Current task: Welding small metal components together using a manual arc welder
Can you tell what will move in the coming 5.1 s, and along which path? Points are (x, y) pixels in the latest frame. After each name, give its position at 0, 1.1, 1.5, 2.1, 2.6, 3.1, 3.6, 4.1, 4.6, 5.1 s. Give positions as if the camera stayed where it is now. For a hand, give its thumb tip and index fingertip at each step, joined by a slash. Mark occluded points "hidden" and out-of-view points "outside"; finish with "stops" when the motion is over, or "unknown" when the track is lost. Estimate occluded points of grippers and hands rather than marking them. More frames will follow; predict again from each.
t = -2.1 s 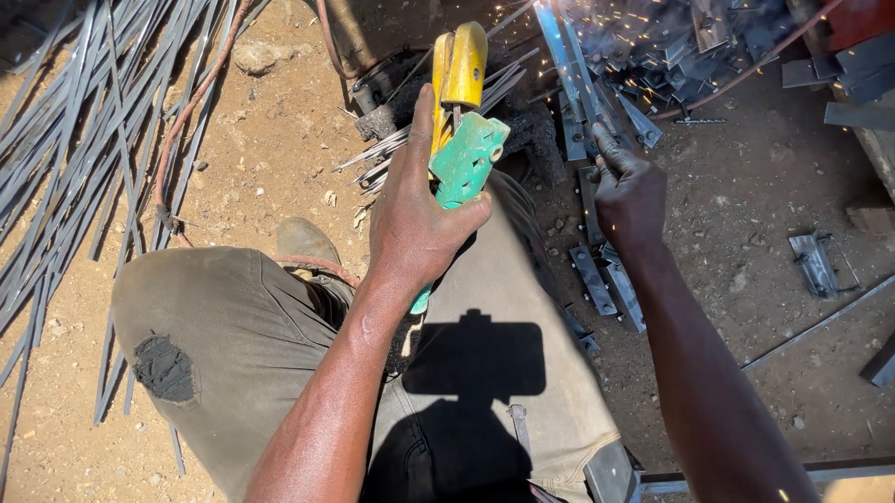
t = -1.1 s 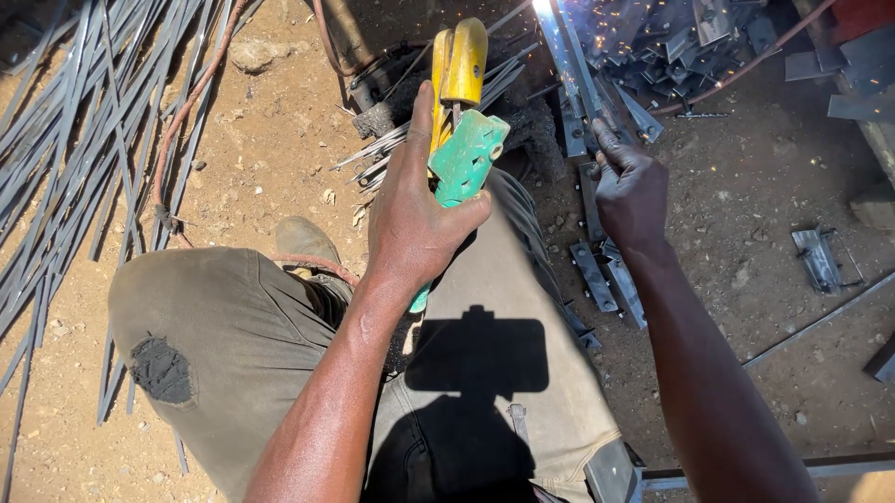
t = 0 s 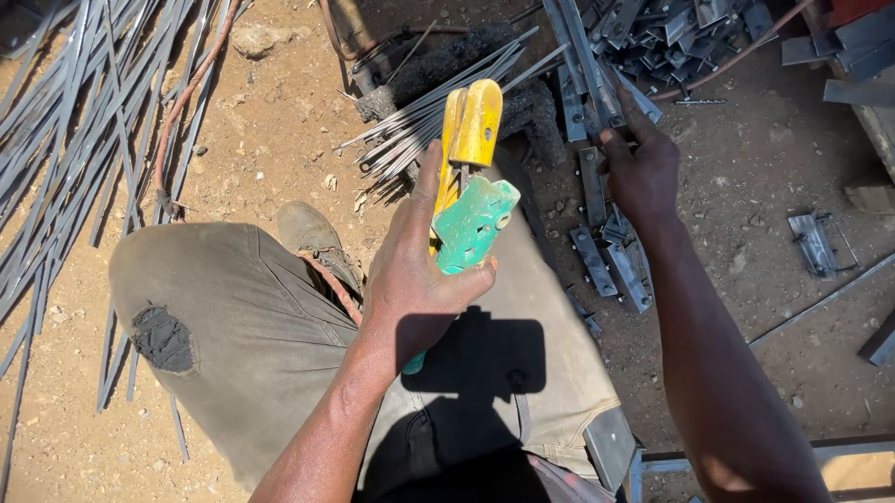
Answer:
green and yellow electrode holder: (467, 217) (495, 224) (495, 225) (494, 225) (497, 225) (504, 235) (495, 227) (490, 227) stops
flat steel bar with hinge piece: (596, 87) (603, 110) (601, 110) (600, 110) (600, 111) (598, 111) (595, 111) (595, 110) (596, 113) (588, 113)
left hand: (480, 264)/(428, 142) (500, 274)/(463, 149) (500, 275)/(463, 149) (499, 275)/(462, 150) (501, 276)/(465, 152) (508, 285)/(477, 159) (499, 276)/(466, 153) (495, 272)/(462, 151) (494, 272)/(458, 154) (490, 278)/(453, 157)
right hand: (606, 134)/(623, 88) (617, 190)/(618, 152) (618, 189)/(620, 153) (619, 187)/(621, 152) (615, 188)/(609, 165) (614, 188)/(618, 153) (612, 188)/(615, 153) (609, 189)/(615, 153) (609, 192)/(618, 150) (606, 189)/(610, 153)

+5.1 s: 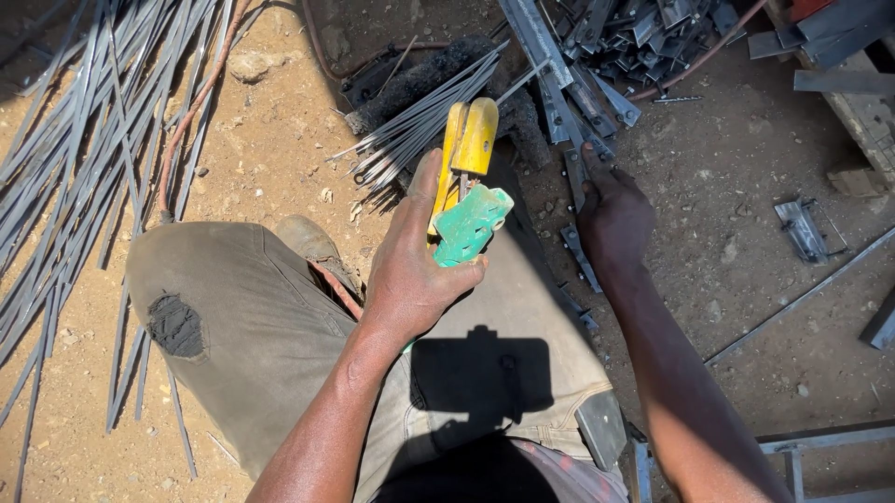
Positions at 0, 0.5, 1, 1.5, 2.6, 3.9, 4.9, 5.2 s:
green and yellow electrode holder: (466, 217) (449, 219) (443, 217) (436, 212) (428, 207) (321, 183) (387, 109) (398, 132)
flat steel bar with hinge piece: (564, 112) (566, 113) (562, 120) (560, 120) (540, 118) (541, 125) (545, 121) (549, 124)
left hand: (473, 265)/(431, 153) (464, 265)/(411, 157) (459, 265)/(402, 157) (455, 262)/(397, 156) (447, 255)/(381, 154) (346, 171)/(286, 169) (411, 154)/(339, 87) (411, 168)/(363, 113)
right hand: (587, 182)/(587, 148) (587, 186)/(585, 147) (586, 184)/(583, 153) (589, 183)/(577, 151) (568, 202)/(563, 158) (568, 210)/(557, 194) (578, 210)/(568, 197) (580, 207)/(569, 194)

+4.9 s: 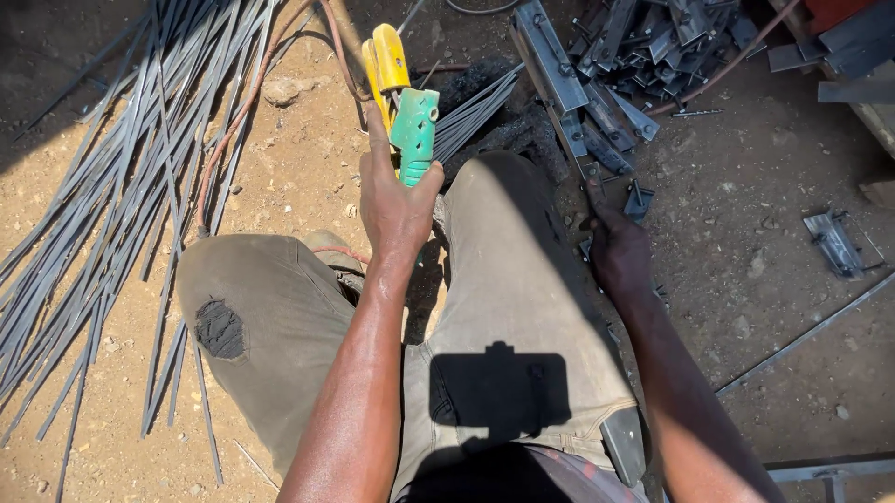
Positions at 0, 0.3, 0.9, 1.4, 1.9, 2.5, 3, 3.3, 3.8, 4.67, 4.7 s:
green and yellow electrode holder: (413, 129) (421, 149) (415, 150) (419, 140) (440, 143) (471, 153) (474, 144) (477, 145) (466, 135) (478, 136) (478, 135)
left hand: (434, 170)/(368, 109) (434, 183)/(389, 132) (429, 185)/(388, 133) (431, 180)/(385, 125) (452, 201)/(399, 116) (474, 211)/(426, 123) (474, 203)/(427, 113) (476, 205)/(431, 112) (473, 194)/(422, 99) (487, 187)/(434, 102) (488, 187)/(434, 103)
right hand: (596, 223)/(587, 210) (598, 221)/(587, 208) (595, 221)/(581, 207) (591, 220)/(577, 213) (593, 221)/(580, 217) (594, 220)/(579, 205) (597, 224)/(582, 218) (596, 223)/(579, 208) (602, 225)/(599, 220) (602, 227)/(588, 229) (601, 227)/(588, 228)

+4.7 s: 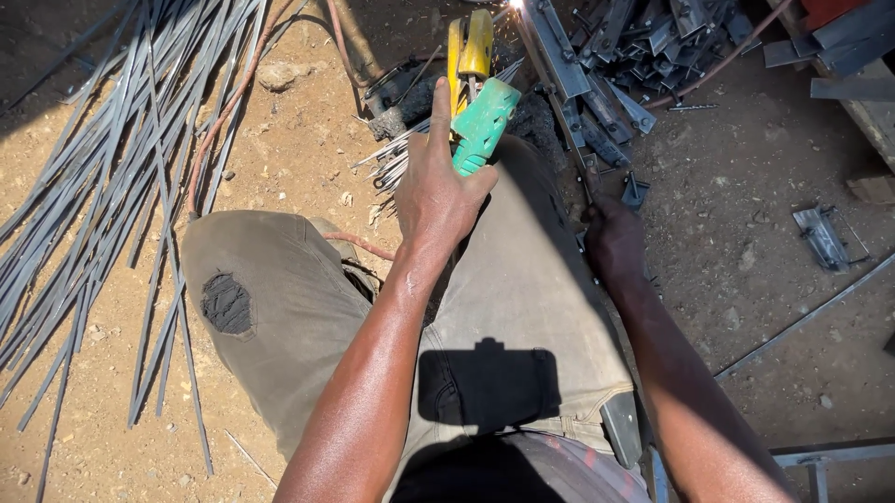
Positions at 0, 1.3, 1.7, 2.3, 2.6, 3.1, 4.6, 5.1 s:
green and yellow electrode holder: (480, 116) (474, 116) (473, 185) (495, 224) (497, 218) (501, 217) (523, 177) (517, 177)
left hand: (488, 170)/(436, 82) (484, 169)/(429, 85) (471, 252)/(424, 145) (481, 287)/(455, 179) (484, 280)/(458, 177) (489, 276)/(465, 176) (513, 234)/(496, 119) (505, 231)/(487, 118)
right hand: (599, 215)/(585, 216) (594, 214)/(583, 213) (592, 208)/(575, 205) (591, 208)/(576, 215) (592, 212)/(578, 209) (590, 209)/(576, 208) (594, 219)/(579, 196) (591, 217)/(577, 221)

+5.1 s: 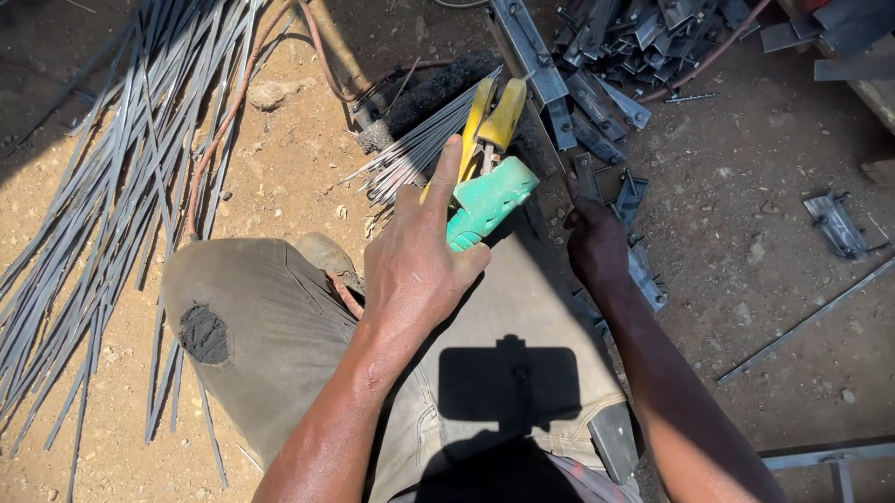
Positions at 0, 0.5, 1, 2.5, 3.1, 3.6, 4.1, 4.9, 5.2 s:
green and yellow electrode holder: (488, 191) (484, 174) (465, 198) (425, 145) (427, 171) (421, 167) (401, 182) (466, 236) (469, 235)
left hand: (479, 247)/(452, 133) (474, 243)/(445, 128) (465, 257)/(421, 158) (432, 203)/(399, 125) (429, 218)/(398, 146) (429, 218)/(398, 147) (418, 246)/(364, 148) (454, 295)/(425, 187) (459, 293)/(431, 187)
right hand: (585, 218)/(570, 222) (583, 219)/(571, 224) (579, 209)/(568, 203) (578, 209)/(570, 193) (574, 201)/(565, 185) (581, 202)/(567, 193) (581, 206)/(571, 182) (579, 205)/(568, 189) (575, 204)/(564, 190)

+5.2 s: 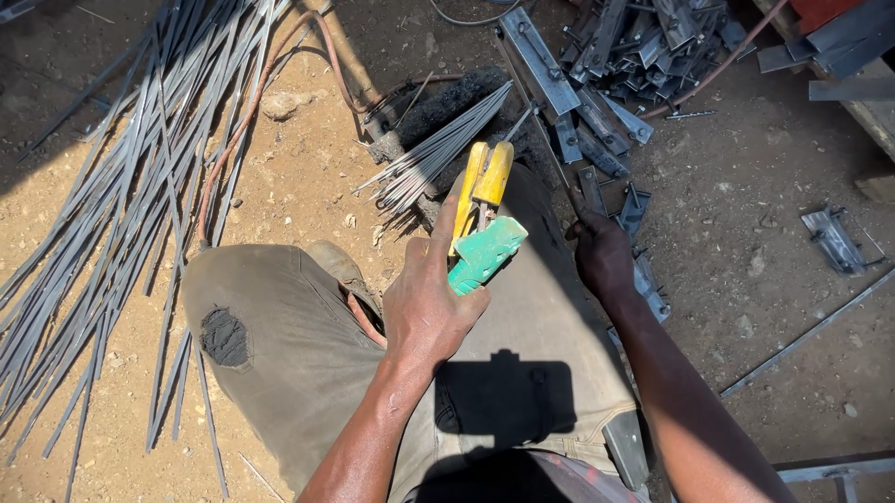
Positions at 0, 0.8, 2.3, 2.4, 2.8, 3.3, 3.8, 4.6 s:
green and yellow electrode holder: (484, 246) (485, 246) (477, 220) (479, 223) (481, 212) (482, 225) (461, 219) (482, 232)
left hand: (472, 301)/(448, 199) (472, 299)/(448, 200) (465, 282)/(439, 181) (466, 281)/(439, 180) (470, 275)/(438, 170) (471, 283)/(442, 179) (455, 285)/(416, 178) (470, 285)/(442, 184)
right hand: (580, 220)/(569, 206) (580, 222)/(568, 212) (585, 213)/(579, 200) (584, 211)/(578, 196) (582, 208)/(570, 210) (598, 205)/(592, 178) (595, 205)/(588, 180) (594, 205)/(586, 184)

